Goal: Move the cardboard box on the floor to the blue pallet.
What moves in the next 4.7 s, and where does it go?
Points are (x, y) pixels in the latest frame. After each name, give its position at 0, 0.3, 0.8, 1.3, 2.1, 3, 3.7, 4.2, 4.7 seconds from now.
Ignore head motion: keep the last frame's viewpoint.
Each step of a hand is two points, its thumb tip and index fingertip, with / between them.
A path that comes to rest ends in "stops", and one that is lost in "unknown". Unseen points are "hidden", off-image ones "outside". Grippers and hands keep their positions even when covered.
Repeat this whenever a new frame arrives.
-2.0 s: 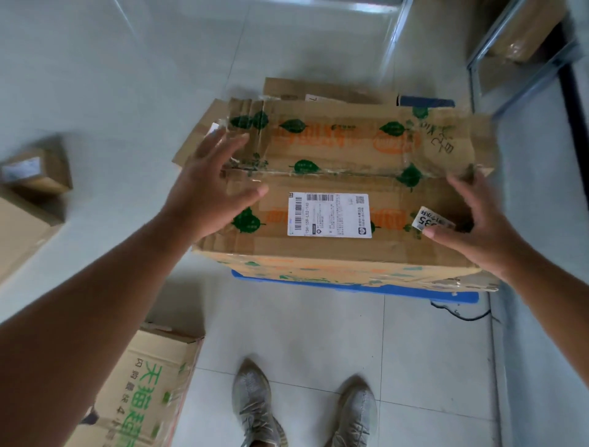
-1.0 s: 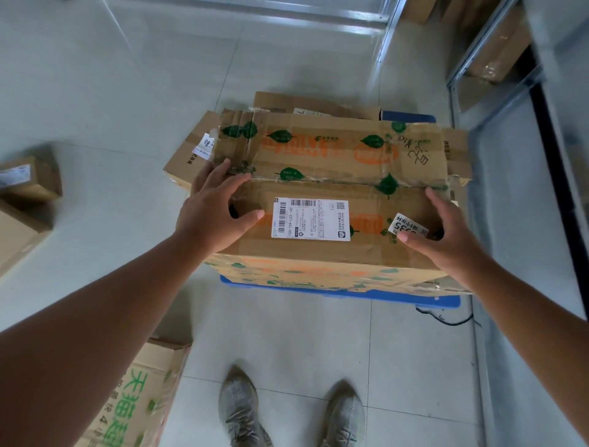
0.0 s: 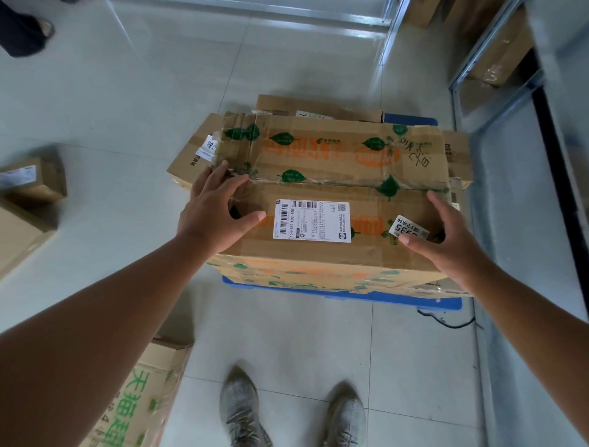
large cardboard box with green leaf print: (331, 194) (327, 215) stops
left hand: (262, 212)/(244, 172) (253, 210)/(235, 170) (225, 216)/(192, 120) unknown
right hand: (401, 240)/(426, 194) (409, 239)/(439, 195) outside unknown

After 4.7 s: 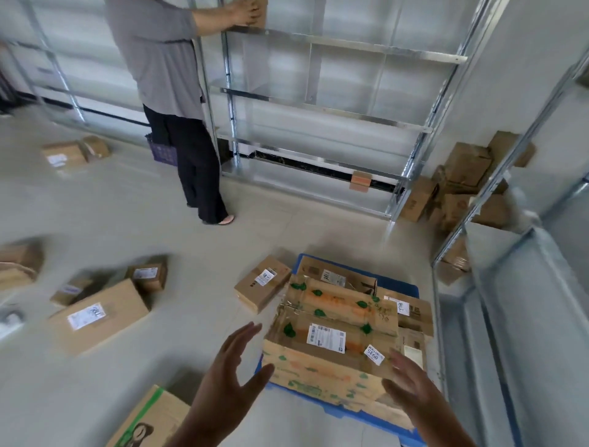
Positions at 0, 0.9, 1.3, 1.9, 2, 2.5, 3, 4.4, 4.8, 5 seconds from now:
cardboard box with trolley drawing: (98, 316) (98, 316) (98, 316) (98, 316) (98, 316) (98, 316) (98, 316) (96, 225) (86, 146) (88, 118)
left hand: (271, 365)/(260, 324) outside outside outside outside outside outside (54, 236)/(46, 228) (44, 159)/(40, 139) (43, 126)/(44, 102)
right hand: (380, 385)/(385, 354) (116, 382)/(89, 360) (85, 366)/(67, 342) (126, 267)/(122, 254) (122, 246)/(122, 235) (106, 217)/(105, 209) (82, 248)/(87, 238) (131, 219)/(136, 207) (118, 160)/(135, 137) (118, 144)/(144, 115)

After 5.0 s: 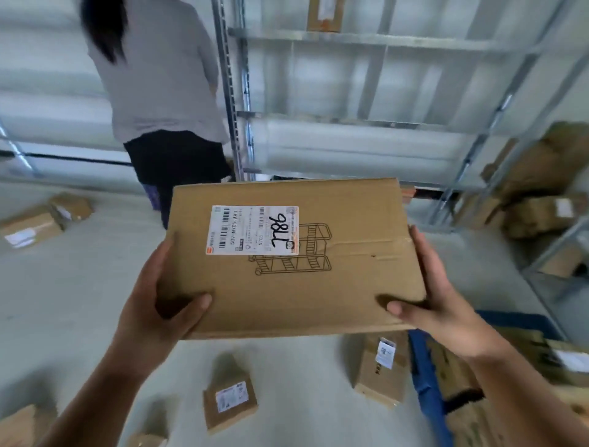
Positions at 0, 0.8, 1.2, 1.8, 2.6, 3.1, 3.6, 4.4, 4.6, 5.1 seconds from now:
cardboard box with trolley drawing: (293, 258) outside outside hidden hidden hidden outside (576, 333) (565, 344) (561, 350)
left hand: (204, 305)/(171, 236) (542, 304)/(530, 230) outside unknown
right hand: (386, 309)/(407, 229) outside outside unknown

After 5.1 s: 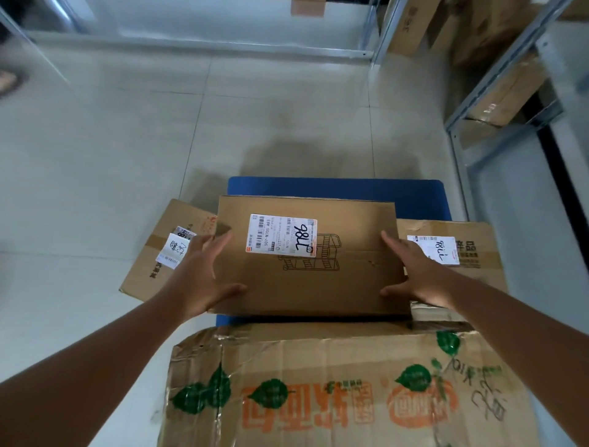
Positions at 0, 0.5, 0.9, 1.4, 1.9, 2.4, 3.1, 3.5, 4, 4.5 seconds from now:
left hand: (249, 289)/(228, 227) (240, 274)/(227, 224) (272, 313)/(213, 88) unknown
right hand: (377, 292)/(381, 230) (377, 283)/(382, 221) outside unknown

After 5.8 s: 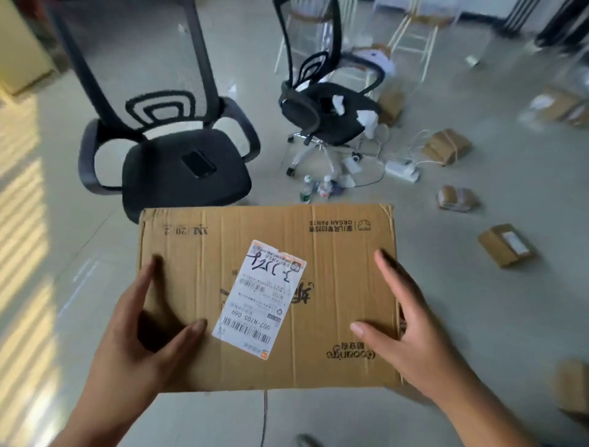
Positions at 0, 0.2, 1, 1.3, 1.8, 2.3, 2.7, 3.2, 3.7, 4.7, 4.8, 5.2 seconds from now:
cardboard box printed Organ Pants: (269, 297) (351, 266) hidden hidden hidden hidden hidden hidden outside outside outside outside
left hand: (202, 331)/(158, 258) (246, 295)/(193, 170) unknown
right hand: (353, 323)/(377, 250) (505, 359)/outside unknown

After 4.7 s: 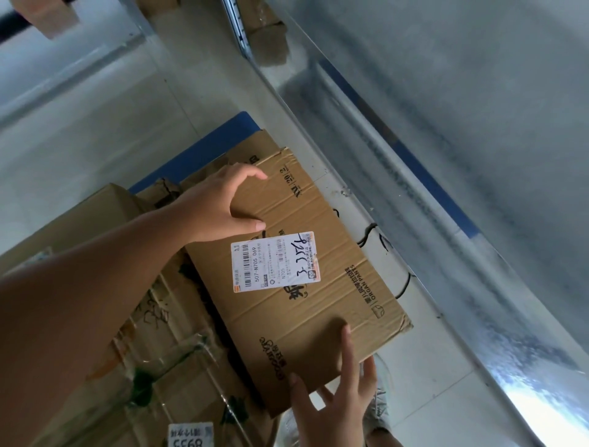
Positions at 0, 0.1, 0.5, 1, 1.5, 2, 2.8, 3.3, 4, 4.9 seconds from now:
cardboard box printed Organ Pants: (290, 277) (289, 277) (262, 296) (262, 296) (262, 296) hidden hidden hidden hidden hidden
left hand: (266, 226)/(266, 175) (263, 228)/(264, 177) (243, 208)/(231, 157) unknown
right hand: (285, 386)/(340, 329) (286, 390)/(340, 331) (321, 399)/(370, 342) unknown

